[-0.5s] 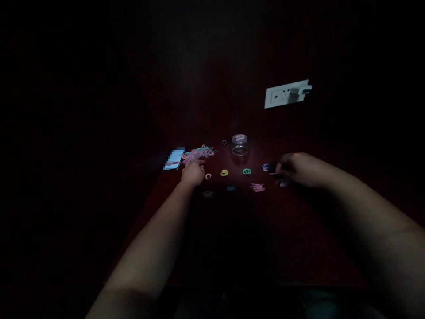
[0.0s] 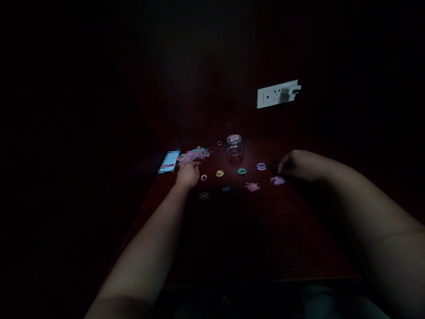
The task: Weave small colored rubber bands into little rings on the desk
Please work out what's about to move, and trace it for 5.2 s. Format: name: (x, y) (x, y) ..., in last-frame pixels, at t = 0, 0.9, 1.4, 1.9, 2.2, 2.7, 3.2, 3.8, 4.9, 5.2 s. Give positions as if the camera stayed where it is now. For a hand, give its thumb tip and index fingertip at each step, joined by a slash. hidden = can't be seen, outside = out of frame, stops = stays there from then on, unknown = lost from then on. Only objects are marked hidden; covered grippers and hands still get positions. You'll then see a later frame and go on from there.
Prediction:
small pale purple rubber band: hidden hidden (205, 160) (245, 176) (245, 176) (245, 176) (245, 178) (245, 180) (245, 178) (250, 172)
left hand: (197, 167)/(200, 164) (197, 166)/(200, 162) (204, 161)/(205, 160) (240, 177)/(240, 175) (241, 177)/(241, 175) (241, 178)/(243, 174) (239, 178)/(240, 180) (239, 181)/(240, 182) (240, 179)/(240, 181) (236, 177)/(236, 179)
right hand: (283, 173)/(279, 176) (281, 175)/(278, 178) (283, 173)/(276, 173) (248, 178)/(245, 175) (248, 177)/(247, 179) (249, 177)/(247, 179) (248, 179)/(248, 181) (248, 178)/(250, 181) (250, 177)/(252, 181) (254, 171)/(256, 175)

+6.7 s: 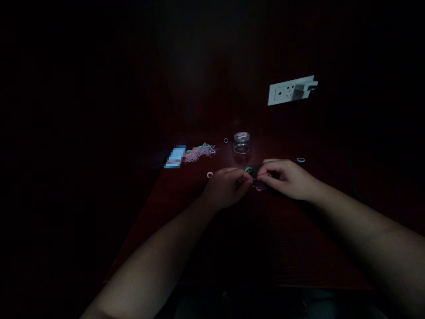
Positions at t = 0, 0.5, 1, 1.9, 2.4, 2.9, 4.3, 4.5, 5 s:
small pale purple rubber band: (255, 179) (256, 183) (260, 183) (273, 171) (286, 176) (286, 178) hidden hidden hidden
left hand: (250, 182)/(251, 183) (250, 185)/(251, 187) (248, 183)/(248, 185) (248, 183)/(248, 185) (246, 183)/(246, 186) (245, 182)/(245, 185) (203, 165)/(204, 161) (204, 164)/(206, 161) (207, 160)/(213, 155)
right hand: (257, 179)/(259, 185) (261, 182)/(262, 187) (264, 183)/(263, 187) (276, 171)/(275, 174) (290, 174)/(288, 178) (292, 174)/(288, 178) (284, 169)/(286, 177) (281, 167)/(280, 173) (275, 167)/(274, 172)

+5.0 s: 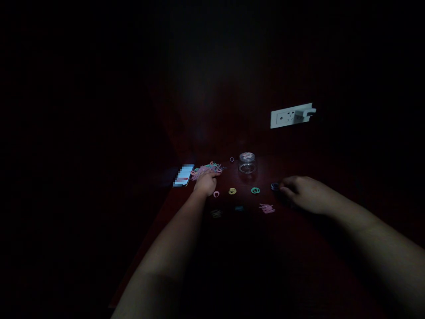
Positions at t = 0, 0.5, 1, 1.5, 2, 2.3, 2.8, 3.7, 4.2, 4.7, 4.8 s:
left hand: (214, 178)/(220, 174) (210, 181)/(211, 181) (209, 178)/(209, 177) (256, 197)/(252, 197) (256, 203)/(255, 199) (255, 202)/(253, 198) (255, 203)/(254, 199) (253, 202)/(254, 200) (261, 209)/(258, 200) (257, 206)/(258, 205) (257, 205)/(257, 206)
right hand: (281, 188)/(281, 193) (280, 186)/(281, 192) (279, 183)/(280, 191) (261, 199)/(262, 202) (262, 200)/(263, 205) (263, 199)/(263, 204) (262, 201)/(262, 202) (262, 205)/(265, 206) (262, 202)/(266, 206) stops

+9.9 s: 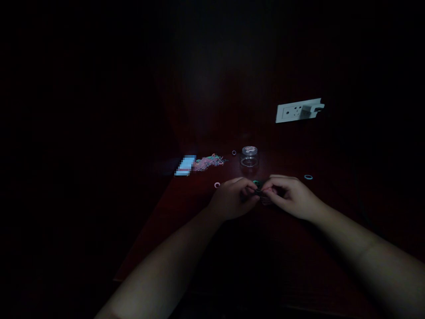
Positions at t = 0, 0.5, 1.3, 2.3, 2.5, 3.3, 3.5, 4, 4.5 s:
small pale yellow rubber band: (260, 191) (259, 192) (259, 193) (257, 193) (240, 187) (217, 201) (217, 203) hidden hidden
left hand: (257, 198)/(257, 191) (255, 195)/(256, 189) (256, 195)/(255, 195) (252, 194)/(252, 194) (235, 187)/(235, 188) (214, 204)/(216, 200) (212, 201)/(216, 199) (201, 174)/(202, 169) (200, 176)/(203, 172)
right hand: (264, 192)/(264, 197) (262, 194)/(264, 199) (262, 194)/(263, 195) (266, 189)/(268, 194) (268, 187)/(269, 190) (267, 188)/(269, 192) stops

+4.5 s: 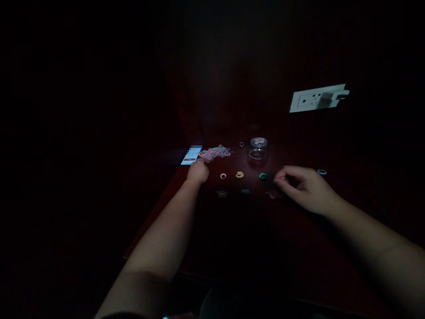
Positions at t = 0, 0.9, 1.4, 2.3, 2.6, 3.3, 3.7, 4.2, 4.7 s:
small pale pink rubber band: hidden hidden hidden (204, 157) (255, 172) (268, 183) stops
left hand: (206, 166)/(210, 163) (208, 165)/(211, 161) (210, 166)/(211, 163) (209, 163)/(209, 160) (248, 170)/(246, 169) (263, 186)/(264, 178) (263, 186)/(262, 185) stops
right hand: (274, 182)/(278, 187) (275, 182)/(278, 187) (274, 182)/(278, 188) (274, 182)/(278, 188) (271, 183)/(268, 180) (270, 184)/(272, 187) stops

